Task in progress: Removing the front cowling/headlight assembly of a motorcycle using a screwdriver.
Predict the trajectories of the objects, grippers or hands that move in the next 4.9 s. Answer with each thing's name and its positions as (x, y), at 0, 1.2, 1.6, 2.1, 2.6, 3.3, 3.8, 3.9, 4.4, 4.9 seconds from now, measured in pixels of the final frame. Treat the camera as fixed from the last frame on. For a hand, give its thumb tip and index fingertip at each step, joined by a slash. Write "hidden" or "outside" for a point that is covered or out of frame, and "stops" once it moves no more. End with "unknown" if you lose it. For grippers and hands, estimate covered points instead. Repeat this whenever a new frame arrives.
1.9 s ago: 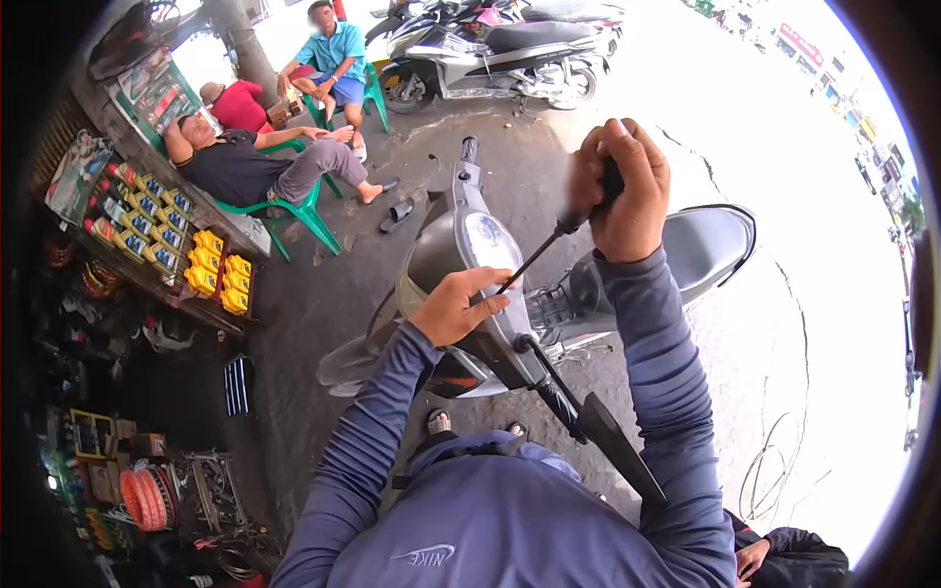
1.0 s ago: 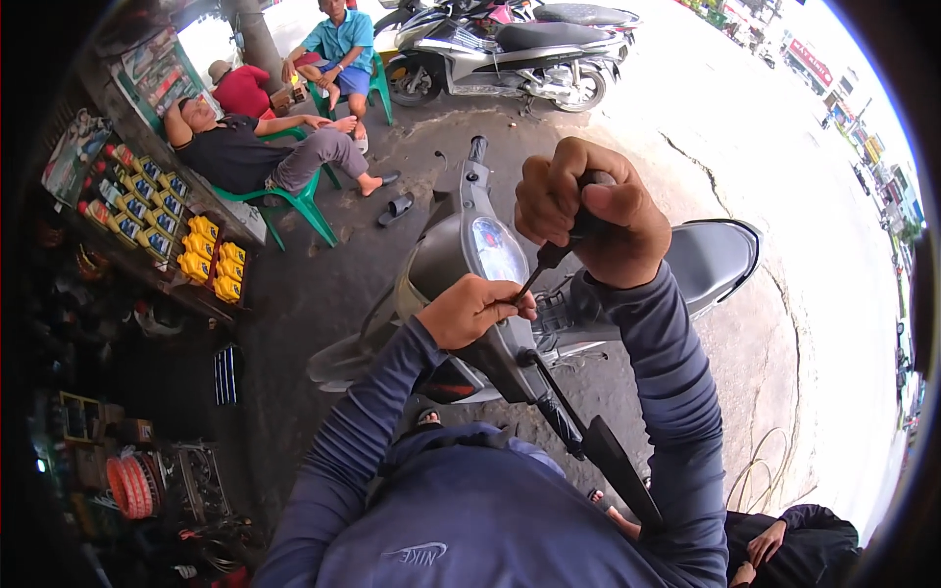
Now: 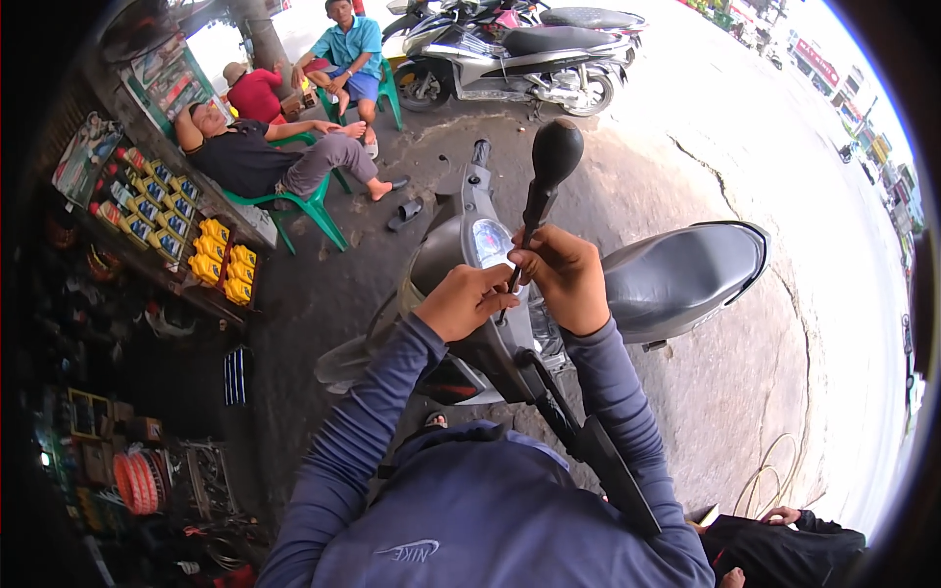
left hand: (513, 297)/(503, 290) (505, 322)/(506, 305) (517, 319)/(514, 308) (503, 316)/(510, 303) (505, 317)/(506, 305) (494, 322)/(490, 314) stops
right hand: (516, 259)/(525, 255) (526, 273)/(528, 263) (529, 271)/(527, 263) (519, 269)/(521, 256) (515, 274)/(518, 256) (520, 269)/(529, 261) (523, 270)/(526, 258) (517, 270)/(521, 258) (532, 267)/(532, 259) (535, 259)/(537, 250)

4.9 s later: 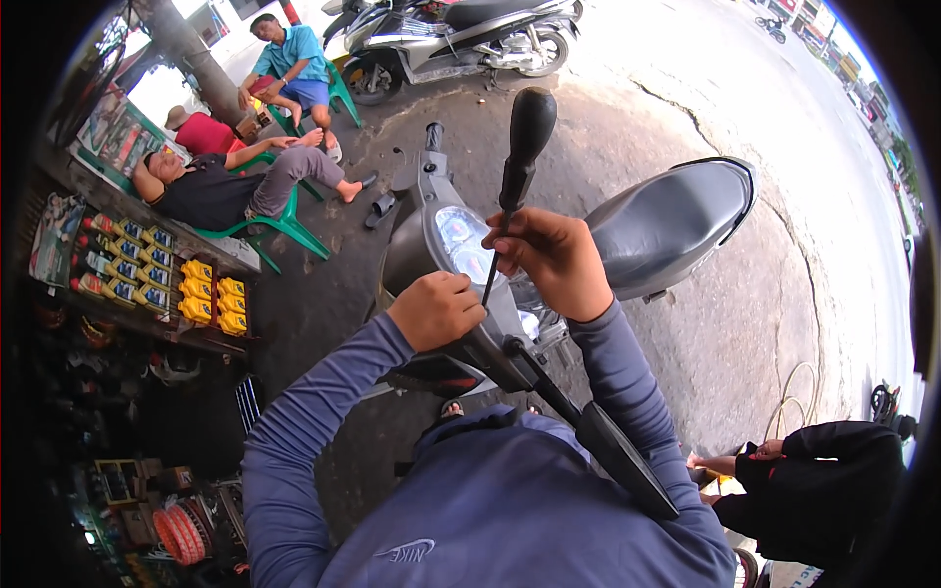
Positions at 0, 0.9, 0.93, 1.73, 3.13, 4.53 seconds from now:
black-handled screwdriver: (509, 200) (510, 205) (509, 204) (519, 199) (638, 314) (626, 334)
left hand: (471, 318)/(468, 313) (472, 322)/(471, 315) (472, 322)/(470, 315) (473, 321)/(473, 314) (477, 314)/(499, 301) (477, 320)/(505, 317)
right hand: (501, 244)/(501, 234) (498, 252)/(503, 249) (494, 253)/(501, 250) (499, 251)/(501, 245) (621, 349)/(618, 336) (612, 372)/(610, 359)

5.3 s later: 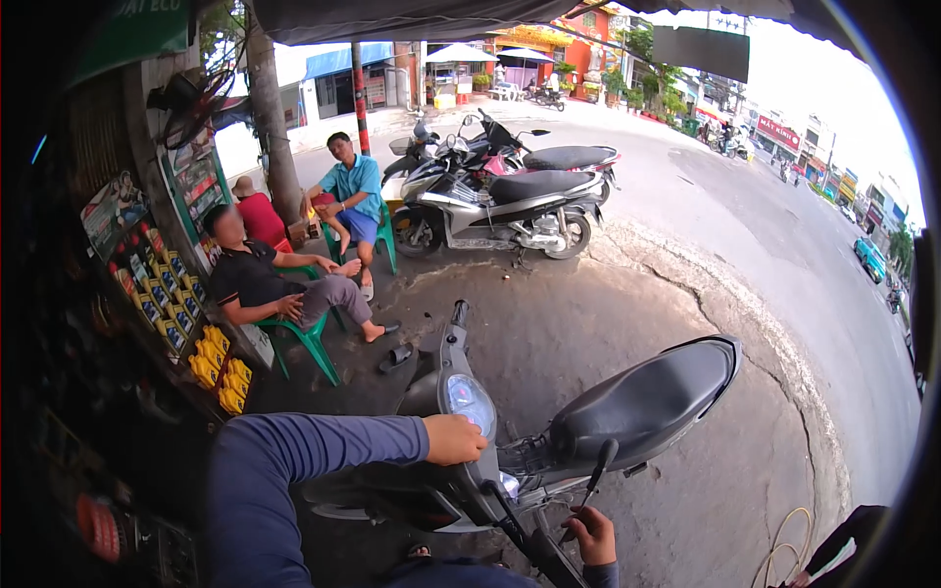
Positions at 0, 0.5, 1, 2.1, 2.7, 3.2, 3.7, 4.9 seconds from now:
black-handled screwdriver: (590, 490) (593, 458) (575, 405) (283, 486) hidden hidden hidden outside
yellow-handled screwdriver: hidden hidden hidden hidden (152, 573) (153, 572) (161, 577) outside
left hand: (461, 460)/(467, 456) (469, 464)/(467, 458) (472, 467)/(477, 463) (260, 566)/(258, 564) outside (171, 577)/(177, 581) outside outside
right hand: (572, 522)/(571, 512) (581, 486)/(579, 475) (569, 423)/(567, 426) (293, 514)/(288, 511) (258, 529)/(261, 533) (269, 557)/(274, 560) outside outside

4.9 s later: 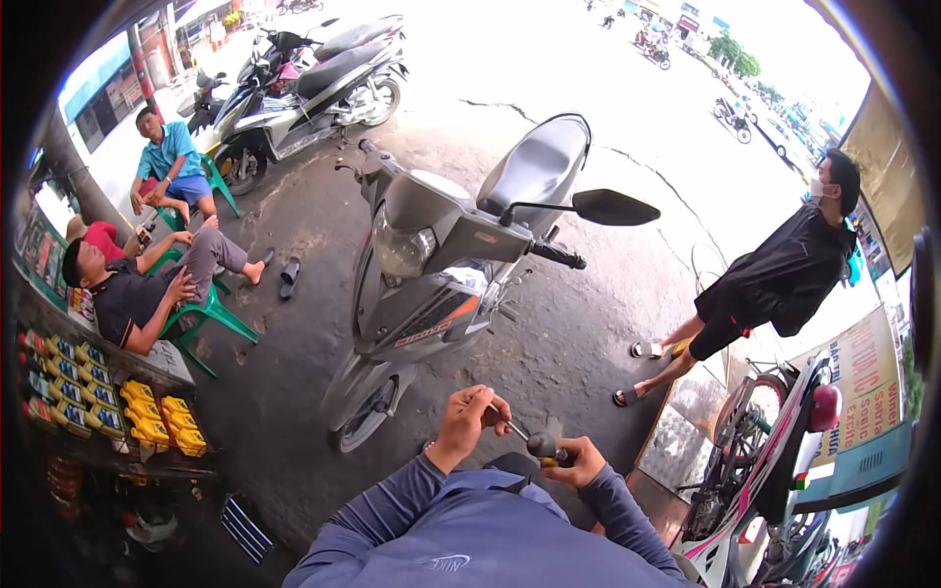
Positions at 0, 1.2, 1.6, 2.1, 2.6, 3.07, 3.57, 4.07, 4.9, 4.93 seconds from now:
black-handled screwdriver: (547, 448) (527, 189) (533, 218) (530, 229) (550, 232) (592, 332) (566, 401) (575, 414) (533, 400) (540, 393)
yellow-handled screwdriver: (529, 442) (536, 182) (525, 214) (517, 229) (534, 231) (579, 328) (552, 393) (563, 413) (523, 402) (531, 395)
left hand: (492, 390)/(502, 410) (482, 229)/(473, 217) (472, 226)/(467, 204) (462, 224)/(466, 213) (462, 227)/(463, 222) (475, 220)/(474, 216) (461, 222)/(461, 219) (450, 187)/(449, 184) (498, 448)/(494, 445) (498, 456)/(495, 453)
right hand: (543, 476)/(545, 458) (536, 197)/(544, 202) (538, 226)/(541, 233) (535, 237)/(533, 244) (549, 237)/(548, 244) (585, 326)/(582, 335) (560, 394)/(559, 403) (569, 410)/(567, 416) (521, 395)/(524, 402) (526, 390)/(531, 396)

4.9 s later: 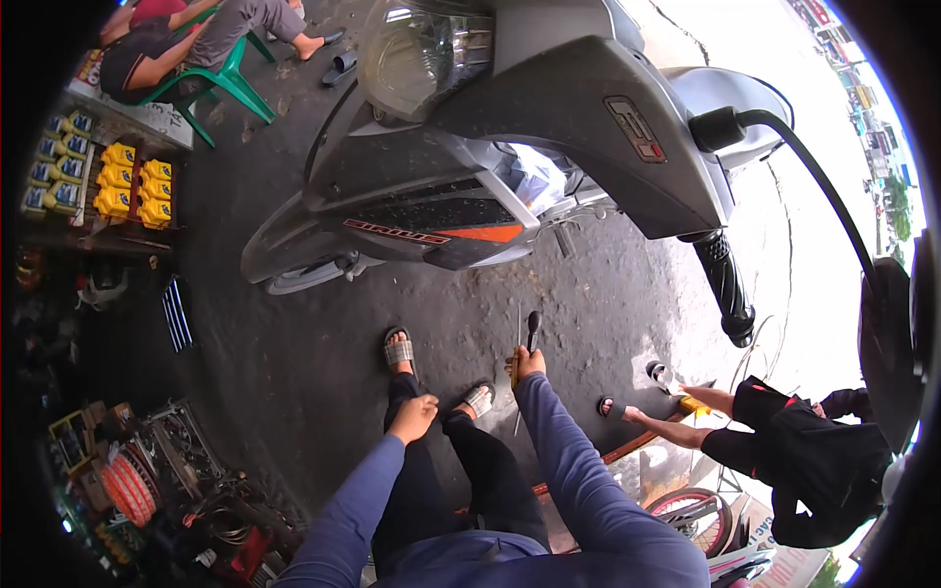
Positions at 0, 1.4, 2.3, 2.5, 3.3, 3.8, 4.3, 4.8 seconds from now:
black-handled screwdriver: (528, 359) hidden hidden (460, 125) (459, 348) hidden hidden hidden
yellow-handled screwdriver: (516, 353) (517, 292) stops
left hand: (430, 407)/(429, 399) outside (401, 291)/(433, 307) (398, 279)/(417, 283) (392, 336)/(408, 321) (383, 188)/(402, 194) outside outside

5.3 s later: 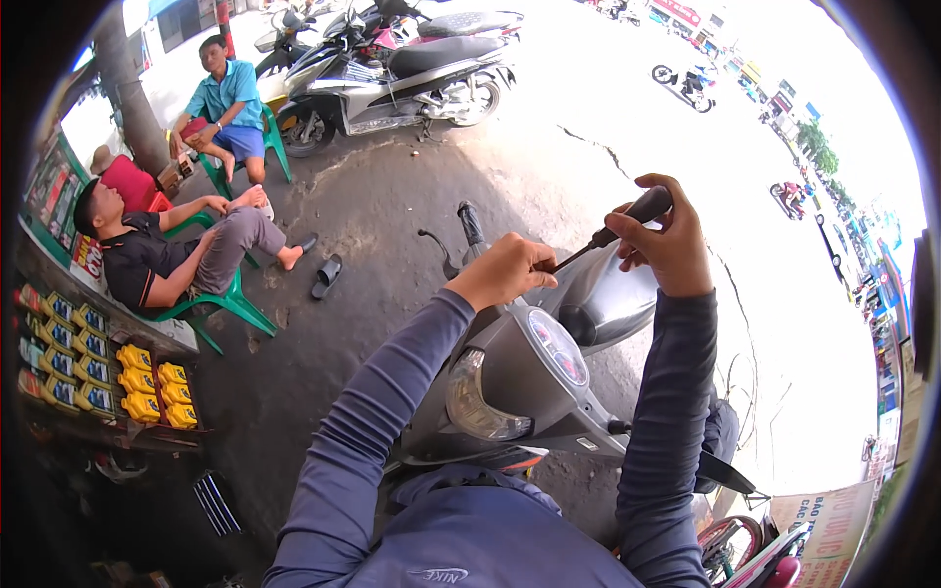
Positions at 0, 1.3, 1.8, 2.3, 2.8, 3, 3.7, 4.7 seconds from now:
black-handled screwdriver: (600, 240) (598, 252) (605, 245) (593, 246) (644, 277) (621, 309) (568, 351) (579, 357)
left hand: (553, 279)/(549, 269) (513, 300)/(506, 297) (516, 304)/(508, 300) (512, 307)/(503, 304) (509, 297)/(506, 296) (509, 301)/(505, 296) (510, 309)/(511, 302) (503, 311)/(512, 301)
right hand: (616, 216)/(638, 193) (583, 256)/(587, 248) (590, 253)/(590, 245) (582, 254)/(582, 243) (637, 284)/(632, 260) (622, 338)/(605, 323) (568, 373)/(552, 362) (577, 372)/(565, 356)

